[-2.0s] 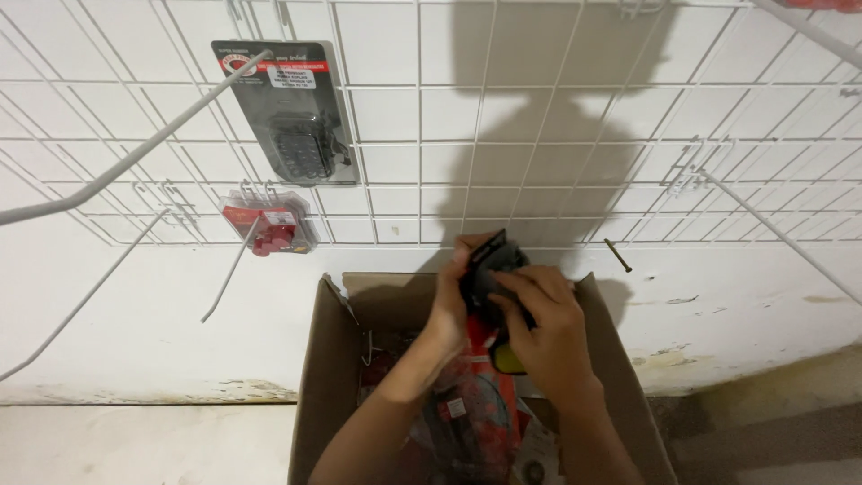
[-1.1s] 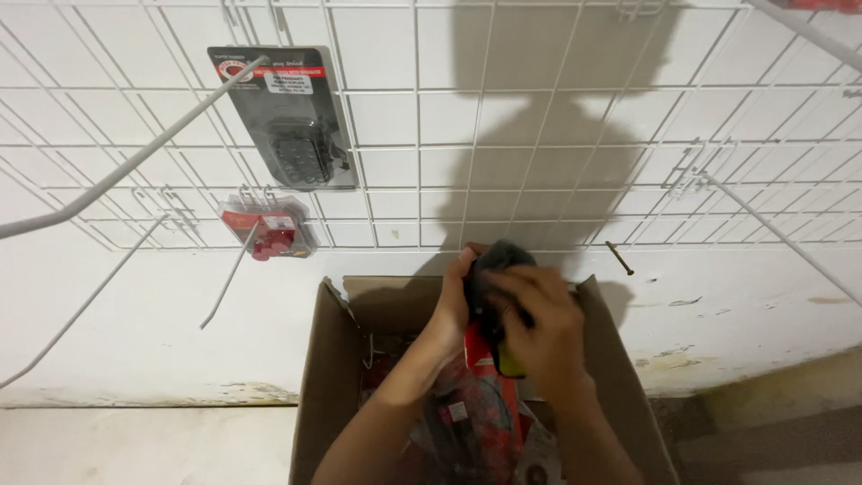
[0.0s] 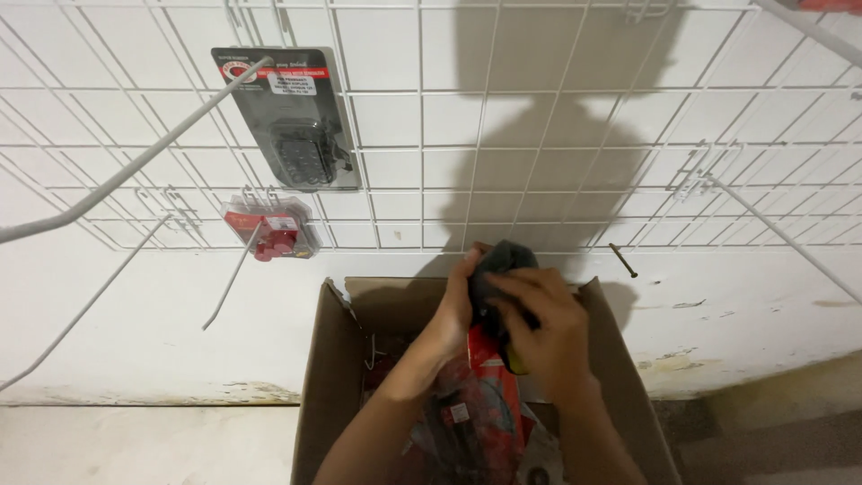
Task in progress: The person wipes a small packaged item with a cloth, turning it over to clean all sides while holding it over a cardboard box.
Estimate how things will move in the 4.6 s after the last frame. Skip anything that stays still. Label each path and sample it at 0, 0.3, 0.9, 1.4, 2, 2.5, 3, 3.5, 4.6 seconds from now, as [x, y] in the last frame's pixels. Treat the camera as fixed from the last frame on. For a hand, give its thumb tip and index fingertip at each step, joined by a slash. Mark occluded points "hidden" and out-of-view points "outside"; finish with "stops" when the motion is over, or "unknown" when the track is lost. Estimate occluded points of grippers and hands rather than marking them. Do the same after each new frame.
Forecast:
small black and red blister pack: [483, 307] [481, 305] [470, 296] [466, 284] [449, 277] [481, 279] [474, 291] [470, 282] [482, 304]
gray and yellow cloth: [506, 291] [505, 281] [512, 305] [517, 312] [516, 323] [502, 332] [502, 328] [495, 322] [506, 293]
left hand: [471, 232]/[506, 245] [469, 234]/[506, 244] [450, 221]/[486, 232] [426, 233]/[464, 231] [393, 258]/[430, 217] [464, 267]/[496, 240] [449, 237]/[495, 236] [445, 241]/[484, 233] [468, 230]/[506, 238]
right hand: [495, 298]/[490, 280] [489, 294]/[477, 275] [507, 280]/[505, 261] [512, 282]/[511, 268] [506, 313]/[512, 291] [497, 306]/[505, 284] [495, 303]/[493, 289] [489, 348]/[471, 334] [497, 295]/[486, 283]

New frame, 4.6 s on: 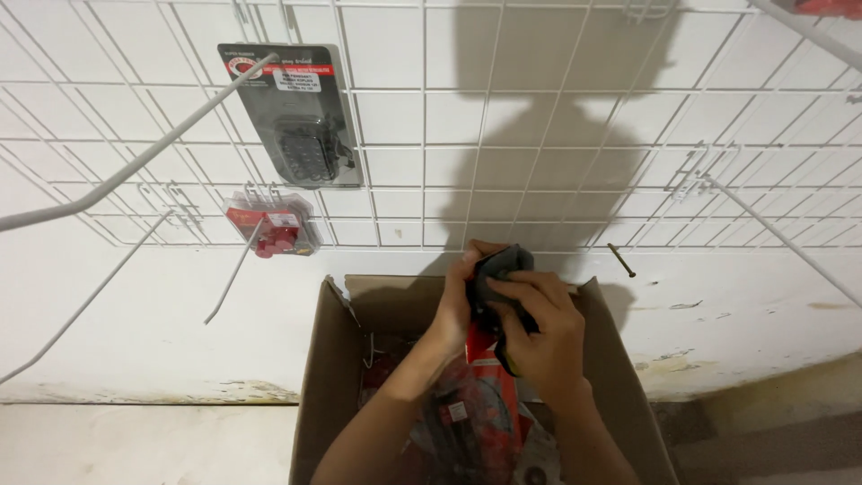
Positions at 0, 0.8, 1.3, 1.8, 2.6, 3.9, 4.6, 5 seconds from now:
small black and red blister pack: [482, 304] [483, 309] [482, 298] [465, 277] [461, 274] [487, 314] [472, 296] [483, 310]
gray and yellow cloth: [506, 294] [516, 293] [525, 295] [481, 310] [496, 364] [524, 275] [498, 298] [505, 304]
left hand: [469, 231]/[507, 239] [471, 247]/[509, 261] [453, 236]/[507, 254] [439, 241]/[476, 232] [403, 240]/[452, 218] [473, 258]/[506, 254] [453, 249]/[493, 241] [473, 256]/[508, 262]
right hand: [498, 295]/[487, 283] [507, 302]/[498, 283] [524, 277]/[519, 264] [476, 340]/[466, 321] [480, 360]/[476, 335] [499, 308]/[491, 280] [491, 306]/[488, 279] [501, 299]/[501, 275]

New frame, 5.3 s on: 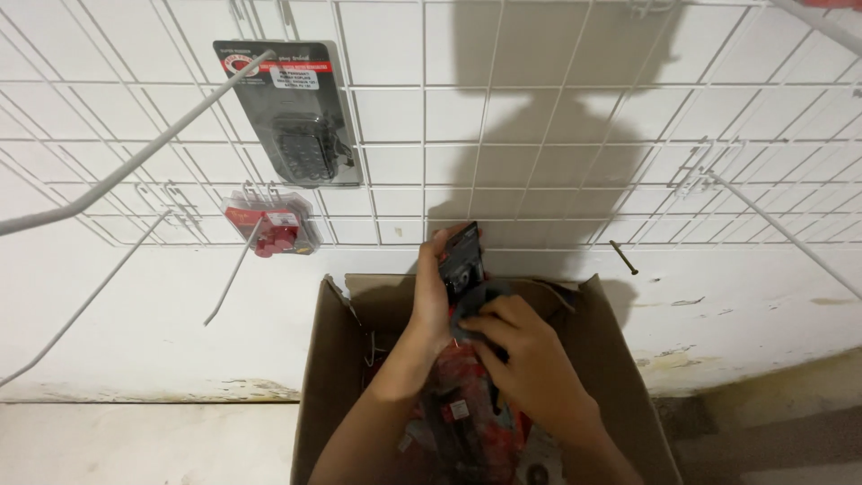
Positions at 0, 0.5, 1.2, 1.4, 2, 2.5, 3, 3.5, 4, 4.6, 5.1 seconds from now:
small black and red blister pack: [462, 276] [446, 274] [494, 303] [475, 290] [484, 302] [491, 312] [488, 312] [485, 308] [491, 306] [483, 305] [471, 292]
gray and yellow cloth: [485, 310] [508, 322] [539, 312] [525, 340] [513, 306] [518, 291] [512, 287] [519, 286] [540, 289] [513, 288] [504, 297]
left hand: [436, 239]/[473, 226] [395, 227]/[457, 212] [467, 256]/[498, 252] [437, 243]/[488, 231] [471, 253]/[512, 250] [482, 261]/[510, 262] [477, 238]/[512, 256] [480, 234]/[510, 242] [472, 232]/[510, 252] [476, 237]/[506, 248] [451, 236]/[498, 243]
right hand: [476, 349]/[464, 326] [496, 339]/[490, 315] [529, 289]/[532, 273] [521, 318]/[520, 301] [511, 330]/[497, 307] [510, 301]/[507, 275] [497, 300]/[487, 285] [507, 293]/[504, 277] [533, 276]/[534, 262] [503, 294]/[495, 280] [492, 327]/[483, 306]

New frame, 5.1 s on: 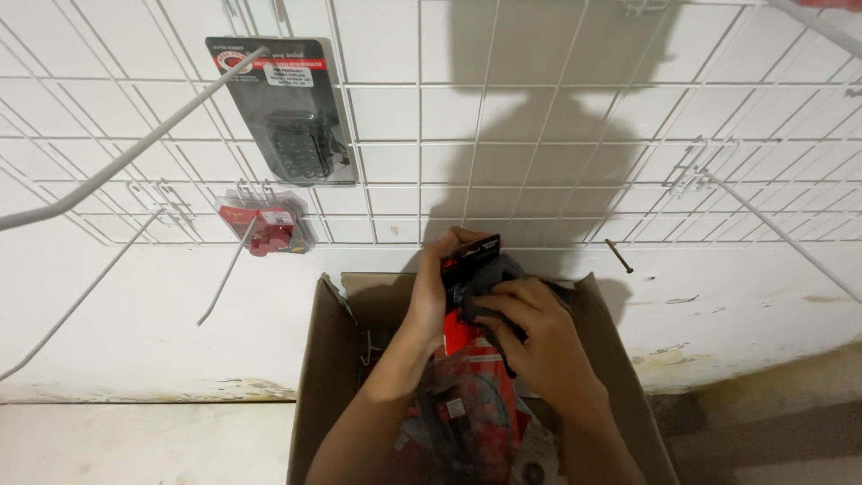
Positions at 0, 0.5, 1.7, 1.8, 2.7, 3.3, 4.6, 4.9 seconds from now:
small black and red blister pack: [465, 292] [460, 276] [484, 301] [471, 291] [484, 308] [467, 289] [471, 263] [473, 268]
gray and yellow cloth: [498, 296] [485, 301] [537, 299] [527, 328] [509, 289] [503, 301] [501, 277] [509, 267]
left hand: [444, 237]/[492, 243] [432, 239]/[469, 235] [459, 237]/[489, 237] [438, 233]/[471, 229] [471, 257]/[498, 267] [443, 246]/[480, 246] [438, 259]/[480, 232] [452, 259]/[487, 245]
right hand: [486, 327]/[478, 306] [467, 344]/[459, 321] [519, 287]/[525, 276] [513, 309]/[510, 292] [500, 304]/[497, 280] [496, 314]/[491, 293] [457, 322]/[462, 265] [468, 296]/[478, 244]

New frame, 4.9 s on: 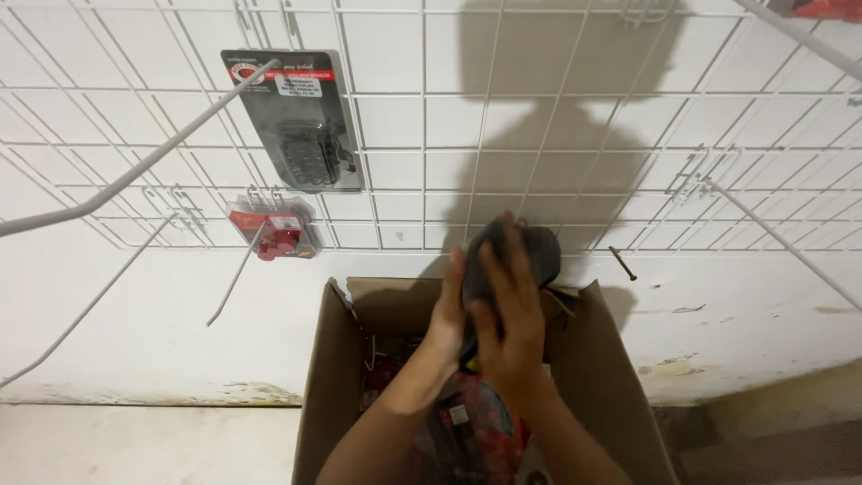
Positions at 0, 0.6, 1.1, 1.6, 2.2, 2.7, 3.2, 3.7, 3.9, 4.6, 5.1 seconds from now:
small black and red blister pack: [474, 271] [477, 280] [477, 271] [471, 277] [455, 262] [426, 253] [439, 260] [474, 268] [477, 274] [479, 275] [472, 263]
gray and yellow cloth: [509, 269] [527, 259] [512, 268] [508, 266] [485, 275] [495, 273] [502, 276] [492, 292] [510, 271] [520, 260] [500, 279]
left hand: [453, 262]/[488, 248] [431, 232]/[492, 214] [470, 212]/[511, 212] [446, 224]/[501, 223] [400, 215]/[433, 219] [356, 218]/[420, 180] [383, 239]/[445, 191] [412, 241]/[465, 244] [420, 240]/[480, 236] [433, 236]/[487, 225] [428, 253]/[472, 237]
right hand: [468, 298]/[479, 247] [499, 279]/[503, 230] [472, 306]/[474, 259] [460, 326]/[458, 276] [449, 337]/[430, 297] [476, 346]/[459, 312] [487, 314]/[476, 286] [461, 344]/[445, 308] [515, 288]/[500, 253] [512, 270]/[500, 236] [458, 324]/[450, 294]

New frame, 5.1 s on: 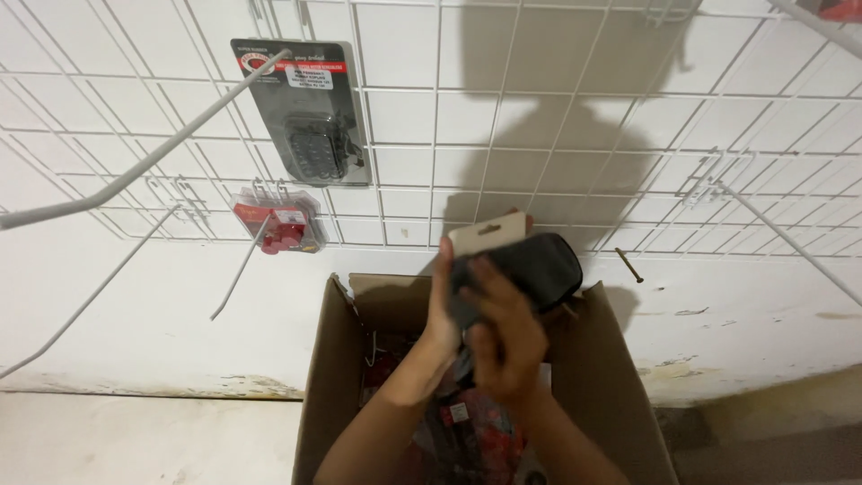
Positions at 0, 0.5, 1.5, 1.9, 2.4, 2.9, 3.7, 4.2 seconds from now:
small black and red blister pack: [485, 263] [484, 269] [484, 262] [475, 254] [488, 278] [488, 279] [488, 281] [490, 263]
gray and yellow cloth: [515, 280] [519, 280] [514, 283] [502, 284] [525, 271] [513, 273] [526, 262] [503, 284]
left hand: [442, 251]/[486, 235] [445, 224]/[476, 235] [437, 247]/[450, 231] [421, 237]/[450, 227] [440, 238]/[484, 233] [470, 238]/[501, 248] [454, 236]/[459, 241] [446, 252]/[478, 250]
right hand: [471, 324]/[463, 294] [482, 326]/[469, 288] [477, 326]/[464, 287] [467, 329]/[452, 289] [525, 282]/[518, 245] [495, 298]/[484, 259] [521, 270]/[521, 233] [472, 339]/[464, 290]

